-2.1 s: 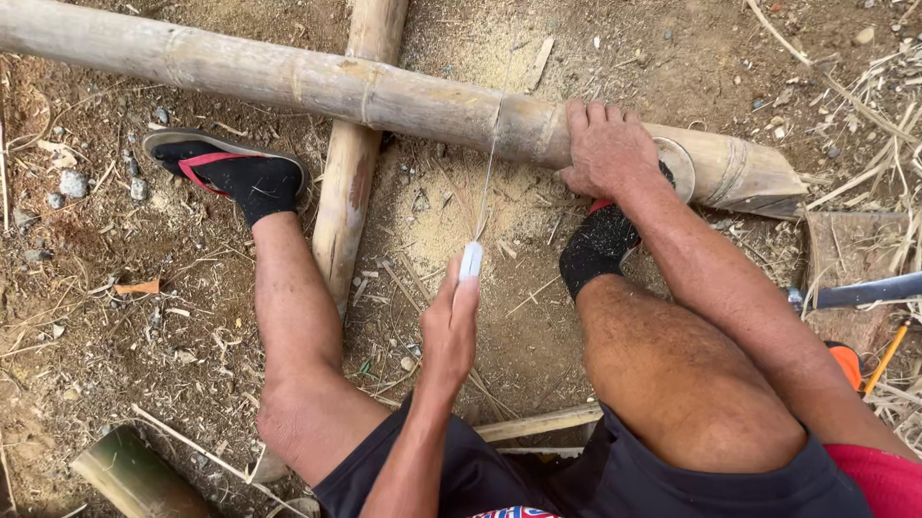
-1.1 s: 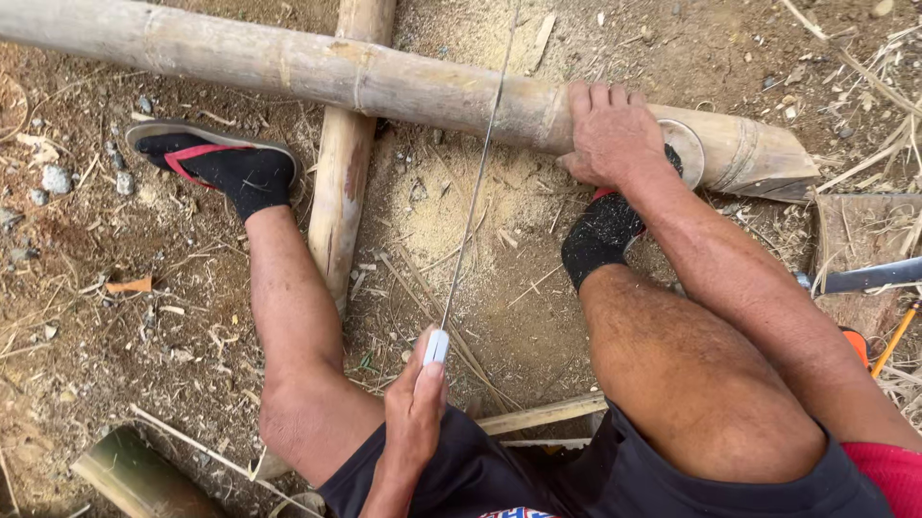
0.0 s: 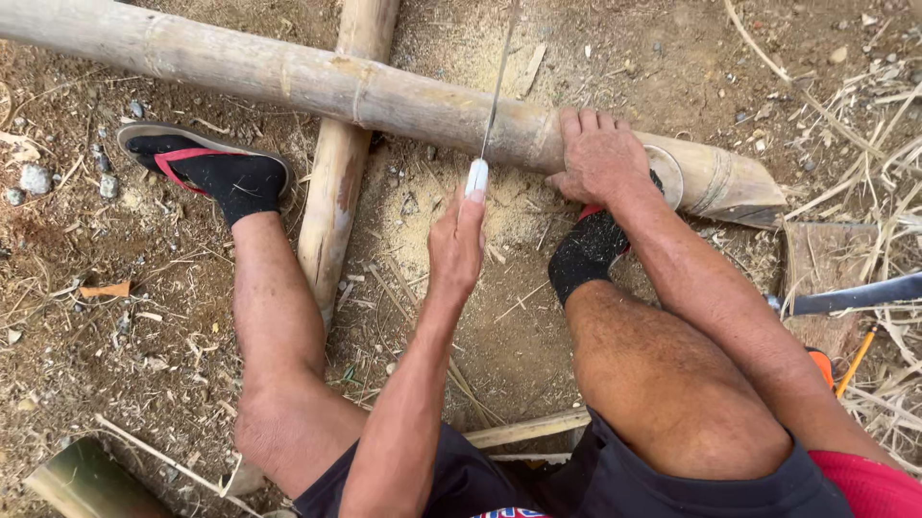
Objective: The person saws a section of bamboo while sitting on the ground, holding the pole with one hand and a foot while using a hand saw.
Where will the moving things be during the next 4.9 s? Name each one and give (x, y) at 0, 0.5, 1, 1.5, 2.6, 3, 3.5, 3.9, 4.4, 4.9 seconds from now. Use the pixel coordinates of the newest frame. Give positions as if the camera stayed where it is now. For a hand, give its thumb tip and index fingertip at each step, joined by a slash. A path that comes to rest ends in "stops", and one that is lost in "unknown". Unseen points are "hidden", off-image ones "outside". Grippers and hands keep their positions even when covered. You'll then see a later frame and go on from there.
hand saw with white handle: (487, 134) (472, 196) (488, 109) (443, 269) (489, 153) (459, 279) (495, 127) (452, 277) (478, 197) (487, 127)
left hand: (471, 193)/(464, 173) (454, 254)/(441, 232) (473, 174)/(464, 156) (420, 379)/(415, 341) (479, 205)/(478, 196) (440, 375)/(425, 341) (483, 172)/(481, 156) (434, 361)/(421, 333) (461, 248)/(444, 225) (477, 164)/(467, 147)

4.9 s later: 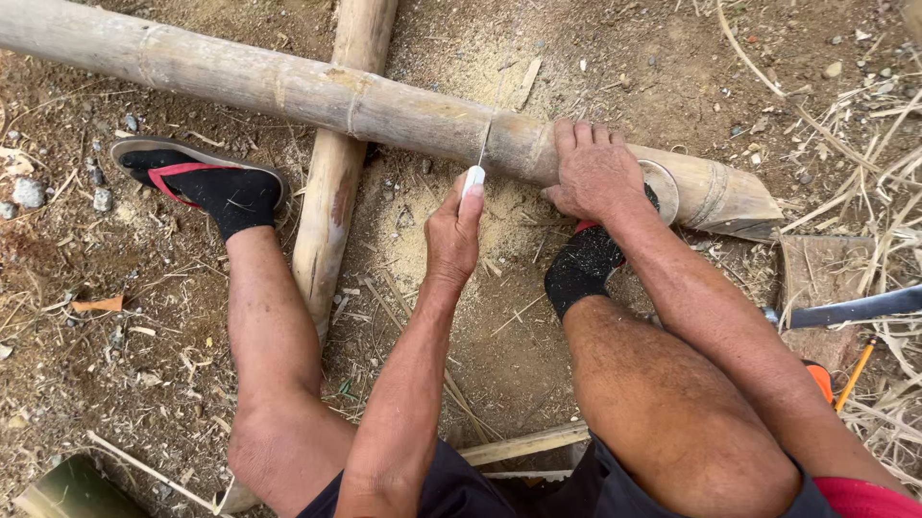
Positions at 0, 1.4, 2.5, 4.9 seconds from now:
hand saw with white handle: (483, 151) (459, 244) (472, 204) (439, 292)
left hand: (473, 188)/(463, 170) (444, 307)/(432, 286) (460, 252)/(449, 224) (422, 394)/(415, 348)
right hand: (548, 194)/(571, 122) (544, 197)/(568, 123) (790, 206)/(841, 169) (479, 92)/outside

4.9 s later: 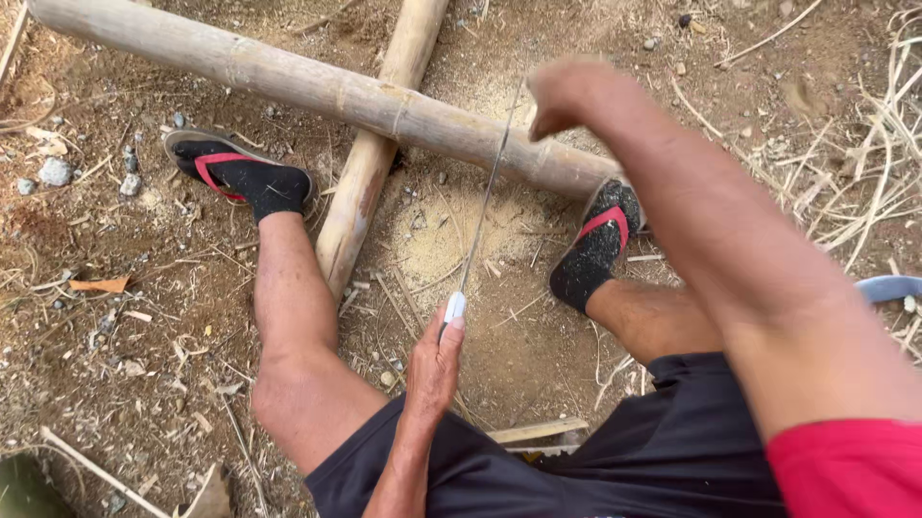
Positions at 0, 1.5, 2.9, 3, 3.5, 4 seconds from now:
hand saw with white handle: (475, 242) (465, 250) (471, 265) (473, 244) (487, 211) (509, 134)
left hand: (459, 322)/(446, 298) (436, 336)/(427, 324) (449, 336)/(442, 320) (448, 323)/(437, 305) (469, 261)/(458, 253) (495, 180)/(496, 201)
right hand: (518, 96)/outside (558, 201)/(563, 148) (549, 209)/(557, 149) (546, 212)/(557, 160) (555, 205)/(563, 157) (554, 206)/(562, 161)

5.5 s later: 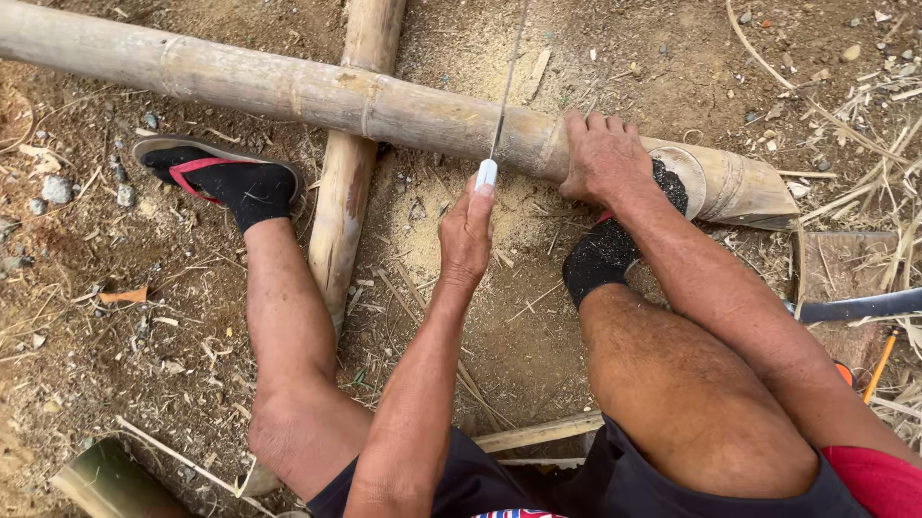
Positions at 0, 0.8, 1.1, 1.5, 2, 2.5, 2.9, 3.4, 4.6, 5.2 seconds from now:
hand saw with white handle: (498, 129) (501, 132) (461, 304) (500, 131) (499, 128) (499, 131) (500, 159) (483, 139) (468, 219) (487, 138)
left hand: (484, 190)/(480, 179) (483, 198)/(474, 182) (440, 406)/(430, 371) (482, 194)/(478, 179) (485, 189)/(476, 178) (486, 192)/(471, 181) (490, 212)/(476, 194) (472, 207)/(461, 193) (448, 303)/(442, 276) (470, 189)/(476, 191)
right hand: (563, 197)/(573, 125) (569, 198)/(574, 130) (568, 192)/(577, 125) (556, 187)/(572, 116) (553, 189)/(563, 113) (556, 188)/(569, 109) (569, 178)/(569, 112) (537, 195)/(554, 119) (544, 191)/(554, 123) (551, 185)/(559, 121)

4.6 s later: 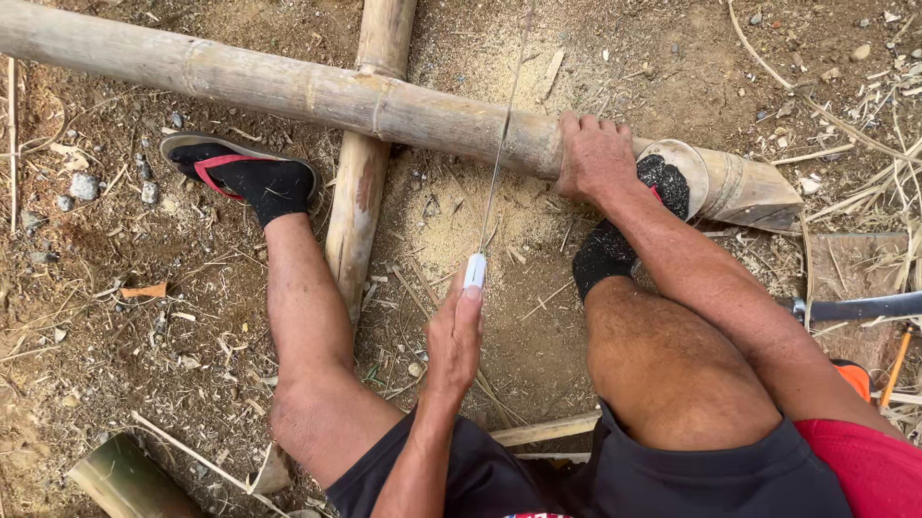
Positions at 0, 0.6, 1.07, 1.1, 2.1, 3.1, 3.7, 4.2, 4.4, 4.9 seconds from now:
hand saw with white handle: (487, 213) (505, 136) (462, 301) (463, 292) (500, 160) (496, 166) (502, 147) (473, 279) (493, 194) (460, 300)
left hand: (467, 293)/(460, 269) (489, 184)/(493, 187) (436, 397)/(433, 367) (435, 397)/(432, 367) (482, 222)/(472, 208) (476, 253)/(464, 234) (490, 201)/(479, 183) (452, 375)/(446, 347) (487, 236)/(468, 211) (429, 406)/(426, 374)

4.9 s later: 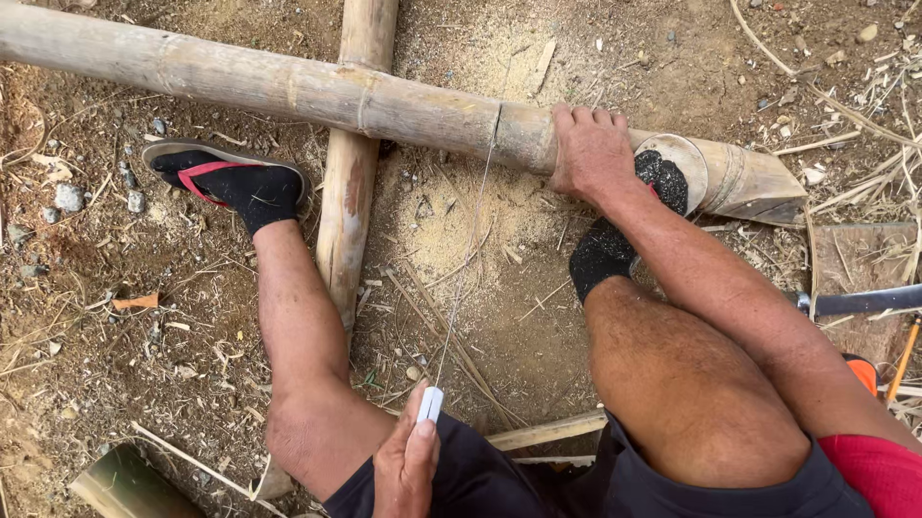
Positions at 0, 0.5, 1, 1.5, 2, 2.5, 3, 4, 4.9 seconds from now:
hand saw with white handle: (454, 309) (499, 127) (495, 164) (480, 240) (480, 228) (504, 129) (469, 288) (499, 144) (502, 137)
left hand: (426, 419)/(423, 385) (489, 193)/(478, 170) (475, 241)/(464, 221) (454, 333)/(446, 306) (459, 322)/(449, 293) (488, 185)/(479, 167) (447, 393)/(440, 359) (493, 188)/(479, 163) (492, 205)/(472, 175)
right hand: (543, 178)/(562, 113) (562, 188)/(565, 115) (565, 193)/(567, 121) (571, 188)/(570, 118) (561, 188)/(562, 119) (562, 192)/(566, 114) (566, 186)/(567, 113) (566, 184)/(566, 118) (567, 178)/(567, 112)

